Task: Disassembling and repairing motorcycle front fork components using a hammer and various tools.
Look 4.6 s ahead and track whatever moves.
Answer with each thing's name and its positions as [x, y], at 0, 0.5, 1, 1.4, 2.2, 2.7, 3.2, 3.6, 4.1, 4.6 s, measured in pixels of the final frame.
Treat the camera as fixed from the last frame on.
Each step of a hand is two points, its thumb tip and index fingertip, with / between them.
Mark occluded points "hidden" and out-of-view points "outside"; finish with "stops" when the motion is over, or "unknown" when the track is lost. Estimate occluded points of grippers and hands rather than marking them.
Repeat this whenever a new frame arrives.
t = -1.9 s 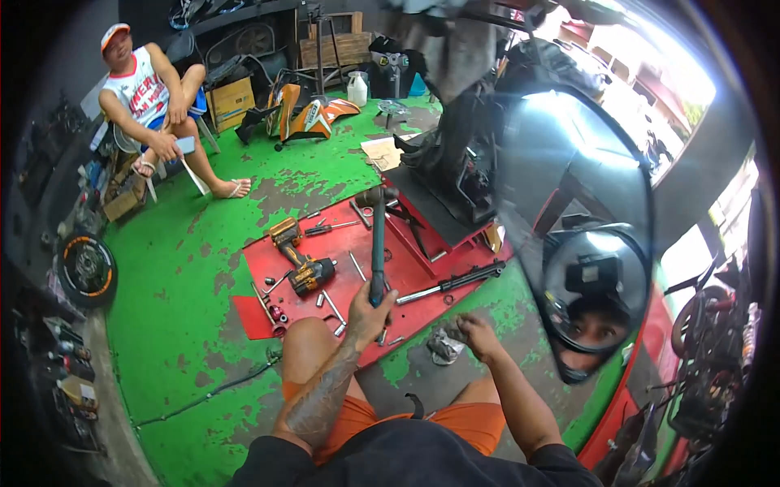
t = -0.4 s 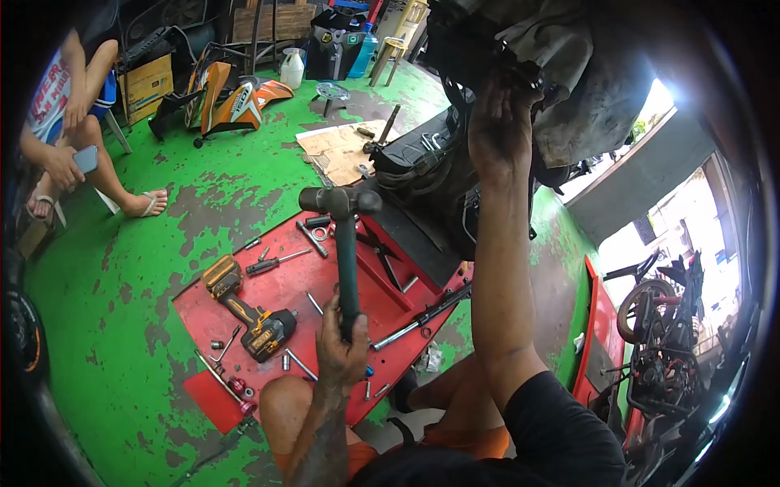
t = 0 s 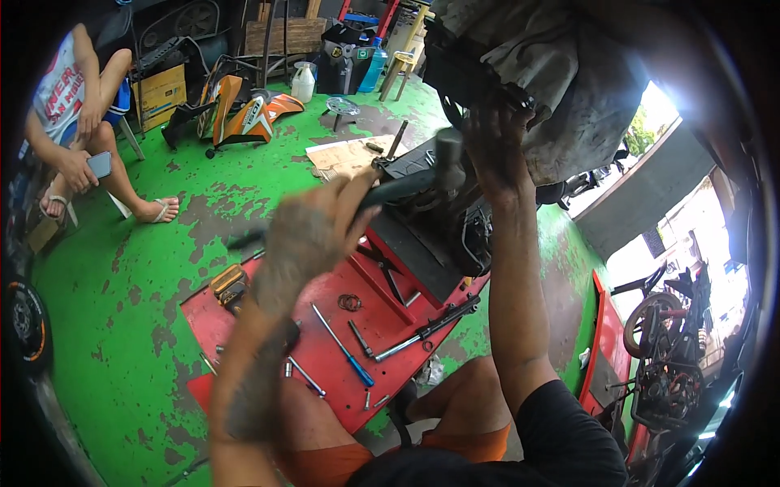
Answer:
ball-peen hammer with dark handle: [378, 195] [441, 89] [457, 102] [460, 102] [427, 132] [407, 162] [357, 184] [437, 107] [455, 107] [460, 111]
left hand: [370, 210]/[370, 174] [421, 78]/[426, 59] [440, 87]/[435, 79] [435, 88]/[435, 81] [408, 97]/[417, 78] [380, 158]/[391, 141] [337, 190]/[345, 173] [416, 86]/[414, 80] [424, 69]/[416, 63] [411, 66]/[401, 64]
right hand: [514, 117]/[498, 99] [524, 117]/[484, 99] [516, 111]/[488, 93] [525, 120]/[495, 97] [487, 164]/[459, 140] [520, 136]/[501, 113] [516, 122]/[508, 98] [520, 126]/[506, 106] [509, 121]/[487, 101] [516, 119]/[491, 106]

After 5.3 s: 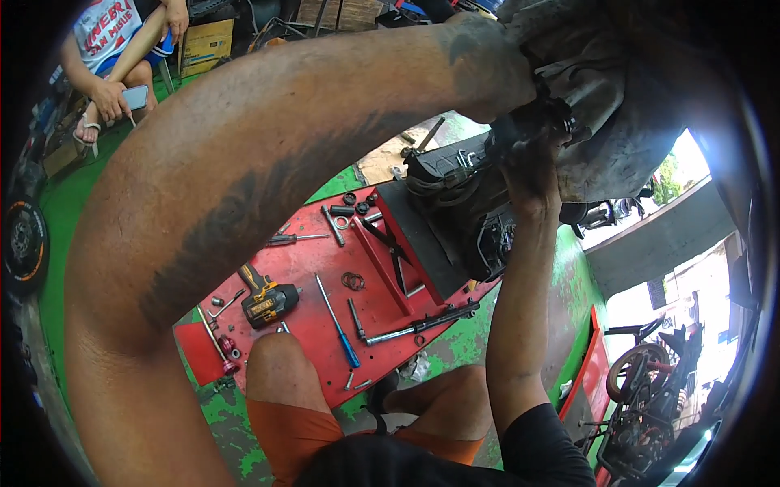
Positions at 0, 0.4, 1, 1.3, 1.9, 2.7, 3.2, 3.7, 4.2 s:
ball-peen hammer with dark handle: [506, 127] [499, 124] [509, 117] [512, 115] [498, 127] [498, 98] [489, 116] [487, 139] [505, 123]
left hand: [487, 98]/[496, 91] [482, 97]/[485, 93] [477, 82]/[477, 80] [481, 80]/[480, 78] [472, 111]/[476, 100] [461, 63]/[456, 51] [467, 73]/[455, 72] [475, 127]/[474, 117] [474, 98]/[466, 96]
right hand: [560, 133]/[531, 116] [555, 134]/[529, 122] [545, 130]/[530, 122] [555, 136]/[535, 123] [540, 127]/[528, 124] [555, 132]/[528, 120] [549, 132]/[529, 123] [549, 137]/[530, 123] [543, 136]/[528, 128]

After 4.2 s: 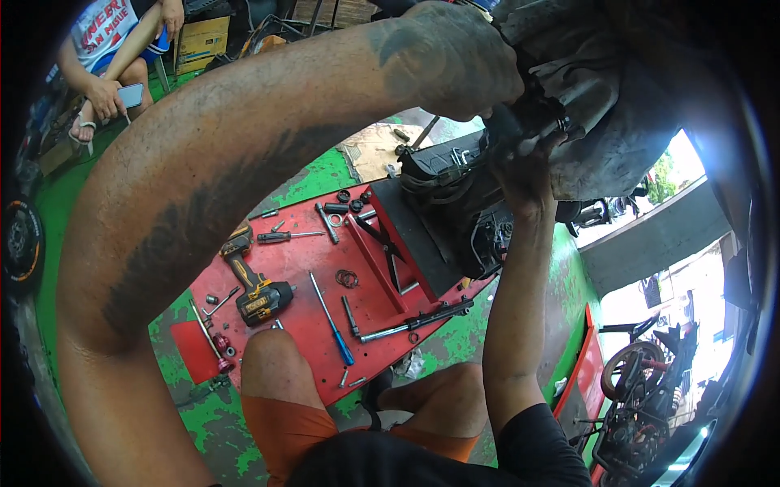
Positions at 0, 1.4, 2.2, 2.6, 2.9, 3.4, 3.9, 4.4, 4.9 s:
ball-peen hammer with dark handle: [506, 124] [485, 128] [487, 134] [502, 116] [493, 114] [477, 115] [514, 134] [505, 130] [462, 163]
left hand: [475, 99]/[468, 97] [478, 111]/[483, 99] [467, 116]/[472, 104] [474, 97]/[474, 89] [471, 102]/[468, 93] [464, 99]/[466, 89] [485, 115]/[488, 112] [484, 124]/[489, 112] [459, 181]/[449, 156]
right hand: [544, 138]/[529, 130] [557, 135]/[541, 116] [559, 131]/[530, 123] [551, 136]/[523, 125] [551, 136]/[521, 125] [532, 136]/[520, 122] [563, 147]/[524, 123] [547, 141]/[530, 128] [574, 193]/[591, 171]

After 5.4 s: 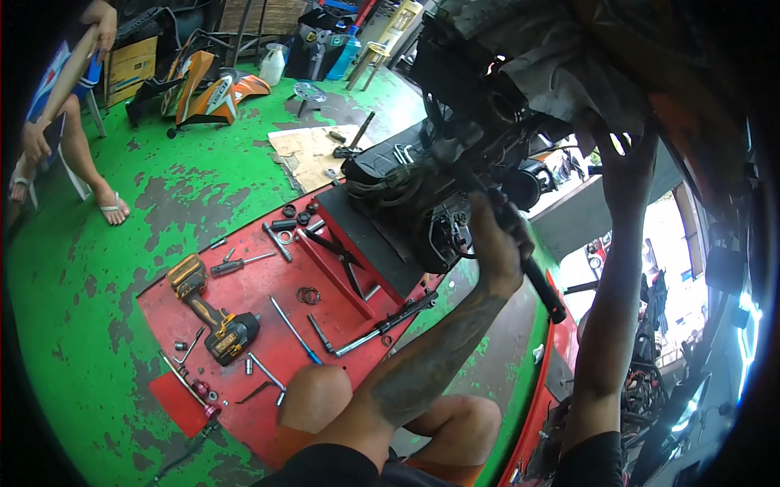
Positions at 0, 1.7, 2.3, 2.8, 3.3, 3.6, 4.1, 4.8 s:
ball-peen hammer with dark handle: [494, 209] [471, 215] [501, 192] [503, 192] [483, 175] [491, 179] [506, 200] [507, 206]
left hand: [465, 191]/[499, 196] [451, 186]/[472, 195] [486, 162]/[505, 172] [491, 164]/[507, 172] [472, 144]/[495, 156] [478, 151]/[503, 160] [486, 166]/[505, 178] [482, 173]/[503, 185]
right hand: [589, 115]/[629, 100] [509, 102]/[615, 88] [521, 101]/[598, 85] [537, 93]/[592, 73] [528, 103]/[629, 109] [531, 101]/[607, 91] [531, 99]/[611, 89] [525, 104]/[622, 99]

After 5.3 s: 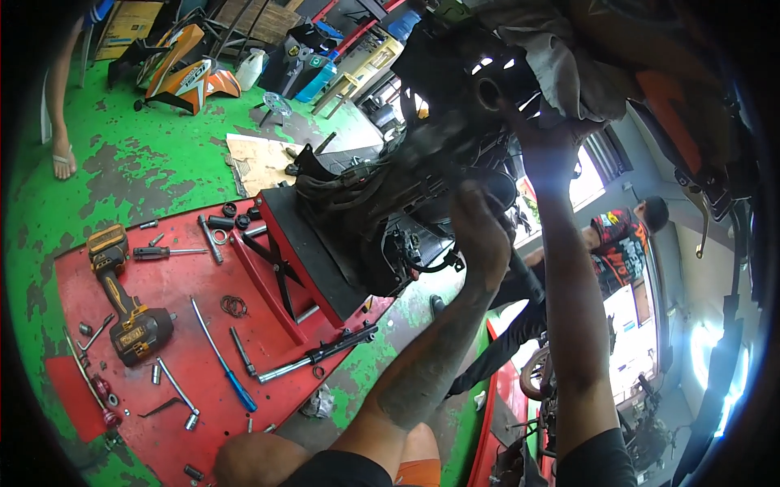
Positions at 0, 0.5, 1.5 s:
ball-peen hammer with dark handle: [475, 213] [491, 206] [472, 174]
left hand: [463, 181]/[483, 198] [488, 174]/[500, 193] [457, 136]/[475, 155]
right hand: [501, 109]/[600, 109] [546, 99]/[592, 92] [544, 111]/[604, 104]

